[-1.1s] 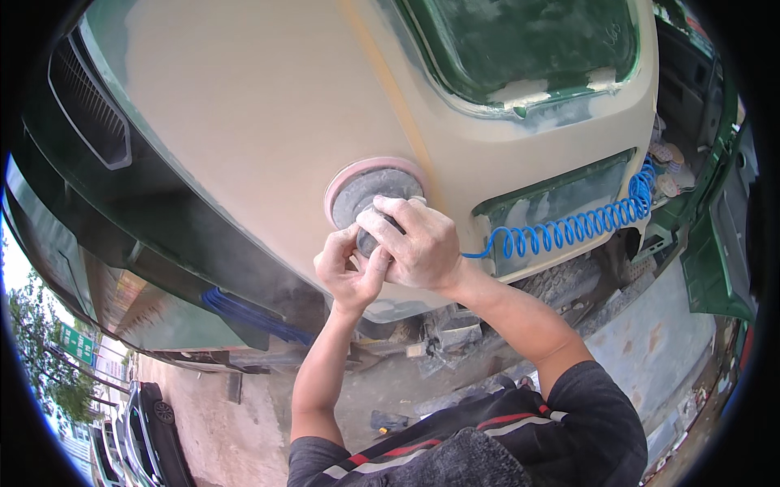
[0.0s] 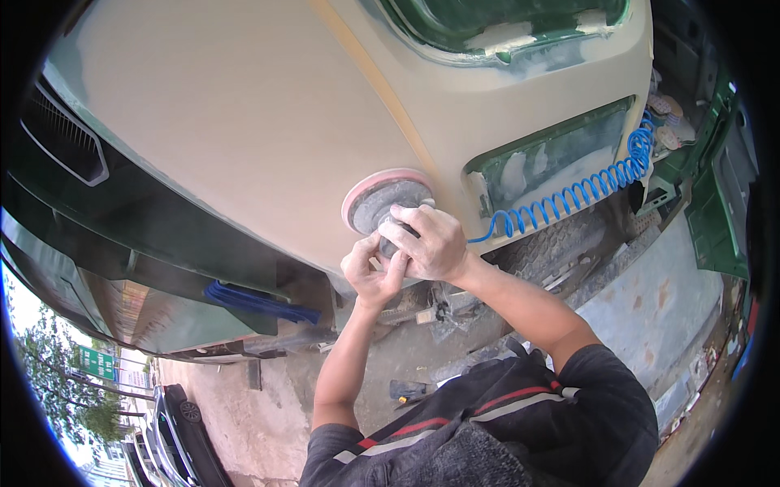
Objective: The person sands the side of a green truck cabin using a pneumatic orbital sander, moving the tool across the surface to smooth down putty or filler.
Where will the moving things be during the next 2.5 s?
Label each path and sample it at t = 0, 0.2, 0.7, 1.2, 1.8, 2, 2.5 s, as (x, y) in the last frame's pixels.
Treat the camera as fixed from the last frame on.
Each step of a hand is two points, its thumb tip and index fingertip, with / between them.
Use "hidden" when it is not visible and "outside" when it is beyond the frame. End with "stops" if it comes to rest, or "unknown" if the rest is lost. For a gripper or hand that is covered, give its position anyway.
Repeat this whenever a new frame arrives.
pneumatic orbital sander with pink disc: (390, 212) (372, 189) (325, 138) (367, 194) (423, 252) (440, 280) (567, 288)
left hand: (402, 250)/(381, 233) (382, 225)/(358, 209) (323, 171)/(302, 155) (378, 236)/(354, 223) (428, 276)/(415, 264) (447, 299)/(434, 288) (530, 347)/(519, 331)
right hand: (387, 248)/(387, 225) (369, 225)/(364, 201) (314, 174)/(310, 150) (362, 235)/(360, 210) (423, 275)/(419, 261) (444, 304)/(439, 286) (570, 302)/(597, 262)

